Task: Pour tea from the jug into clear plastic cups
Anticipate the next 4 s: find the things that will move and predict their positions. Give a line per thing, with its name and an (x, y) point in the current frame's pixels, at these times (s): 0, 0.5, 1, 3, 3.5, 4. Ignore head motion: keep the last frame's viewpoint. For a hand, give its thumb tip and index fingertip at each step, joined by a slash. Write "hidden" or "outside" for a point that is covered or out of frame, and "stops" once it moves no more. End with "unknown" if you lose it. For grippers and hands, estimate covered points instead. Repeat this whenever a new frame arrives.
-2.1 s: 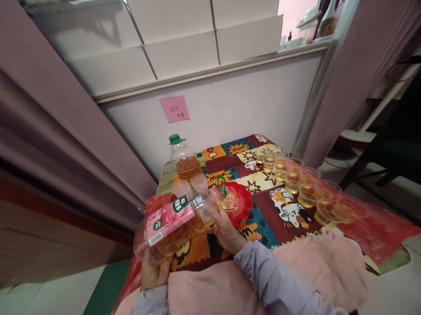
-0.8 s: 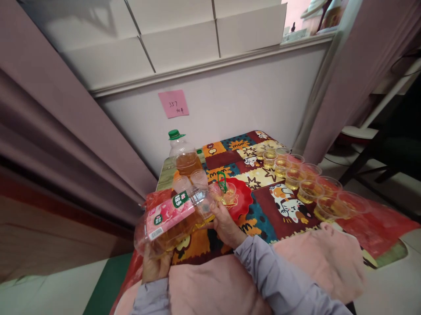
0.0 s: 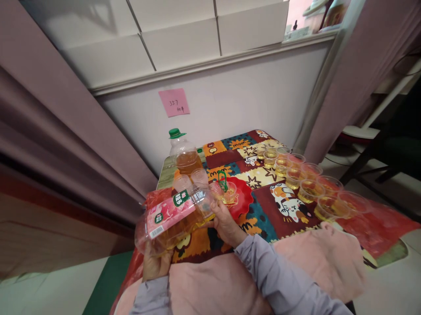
left hand: (144, 231)/(153, 220) (148, 232)/(153, 223) (145, 232)/(152, 219) (157, 225)/(161, 215) (153, 232)/(161, 222) (182, 235)/(161, 203)
right hand: (209, 202)/(207, 190) (209, 202)/(206, 191) (209, 202)/(206, 190) (205, 208)/(209, 187) (182, 224)/(194, 193) (176, 236)/(187, 194)

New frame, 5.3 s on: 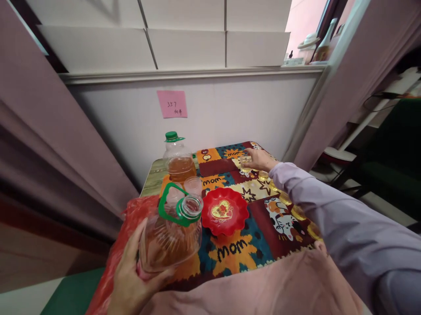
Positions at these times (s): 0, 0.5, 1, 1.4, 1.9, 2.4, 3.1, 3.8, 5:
open clear tea jug with pink label: (171, 236) (172, 237) (172, 239) (173, 240) (174, 243) (175, 243) (175, 244) (174, 238) (178, 232)
clear plastic cup: hidden hidden hidden hidden hidden hidden (175, 195) (220, 206) (224, 211)
right hand: (243, 164)/(243, 152) (243, 166)/(245, 156) (243, 167)/(245, 157) (217, 168)/(216, 165) (175, 201)/(171, 200) (177, 200)/(180, 204) (181, 197)/(180, 200) (224, 202)/(222, 206) (225, 210)/(223, 204)

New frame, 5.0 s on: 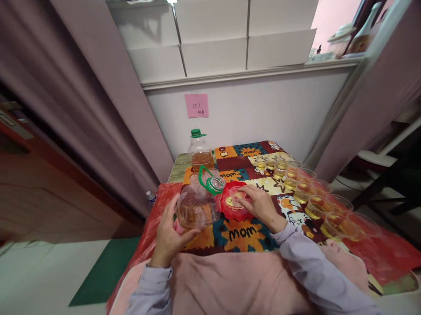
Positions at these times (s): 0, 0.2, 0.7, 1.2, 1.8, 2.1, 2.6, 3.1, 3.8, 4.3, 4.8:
open clear tea jug with pink label: (197, 207) (199, 207) (206, 206) (200, 210) (198, 208) (192, 208) (186, 214) stops
left hand: (198, 226)/(178, 196) (201, 227)/(180, 196) (208, 232)/(185, 193) (169, 218)/(174, 213) (172, 217)/(172, 209) (164, 219)/(166, 210) (160, 224)/(166, 214) (158, 222)/(166, 213) (163, 221)/(166, 211) (160, 225)/(166, 214) (158, 223)/(166, 213)
right hand: (237, 198)/(235, 192) (214, 212)/(218, 185) (213, 225)/(214, 192) (214, 221)/(219, 186) (215, 216)/(220, 185) (215, 212)/(219, 186) (212, 216)/(214, 188) (212, 212)/(216, 188) (215, 210)/(216, 190) stops

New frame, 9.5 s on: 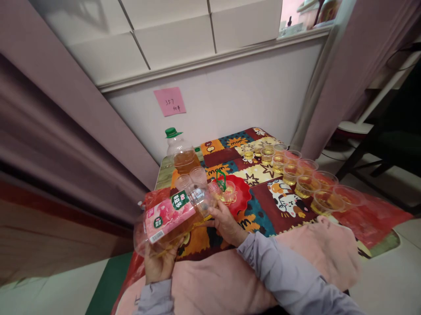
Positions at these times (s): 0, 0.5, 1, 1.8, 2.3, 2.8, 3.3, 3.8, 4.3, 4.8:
left hand: (148, 237)/(150, 220) (147, 236)/(151, 219) (147, 237)/(151, 219) (147, 237)/(151, 221) (147, 237)/(151, 220) (148, 237)/(152, 220) (147, 237)/(151, 220) (146, 237)/(150, 220) (147, 236)/(152, 221) (157, 231)/(159, 218)
right hand: (206, 209)/(205, 198) (207, 208)/(205, 198) (207, 209)/(205, 197) (207, 208)/(205, 198) (206, 208)/(205, 198) (207, 208)/(205, 197) (207, 208)/(205, 196) (207, 208)/(205, 195) (206, 209)/(205, 197) (205, 214)/(209, 190)

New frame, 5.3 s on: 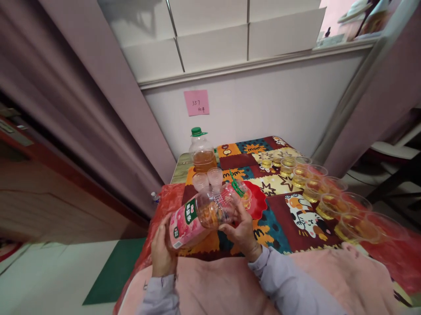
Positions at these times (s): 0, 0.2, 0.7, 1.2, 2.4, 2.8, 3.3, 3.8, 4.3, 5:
open clear tea jug with pink label: (203, 214) (204, 213) (206, 209) (196, 207) (198, 204) (196, 203) (197, 202) (197, 204) stops
left hand: (160, 222)/(169, 213) (196, 233)/(176, 197) (205, 232)/(186, 195) (198, 227)/(178, 194) (198, 225)/(179, 194) (196, 225)/(177, 195) (197, 223)/(178, 194) (196, 223)/(178, 194) (198, 228)/(177, 196) (201, 230)/(179, 199)
right hand: (219, 225)/(229, 194) (217, 232)/(228, 195) (219, 228)/(223, 195) (299, 260)/(293, 250) outside (322, 249)/(326, 229) (385, 254)/outside unknown

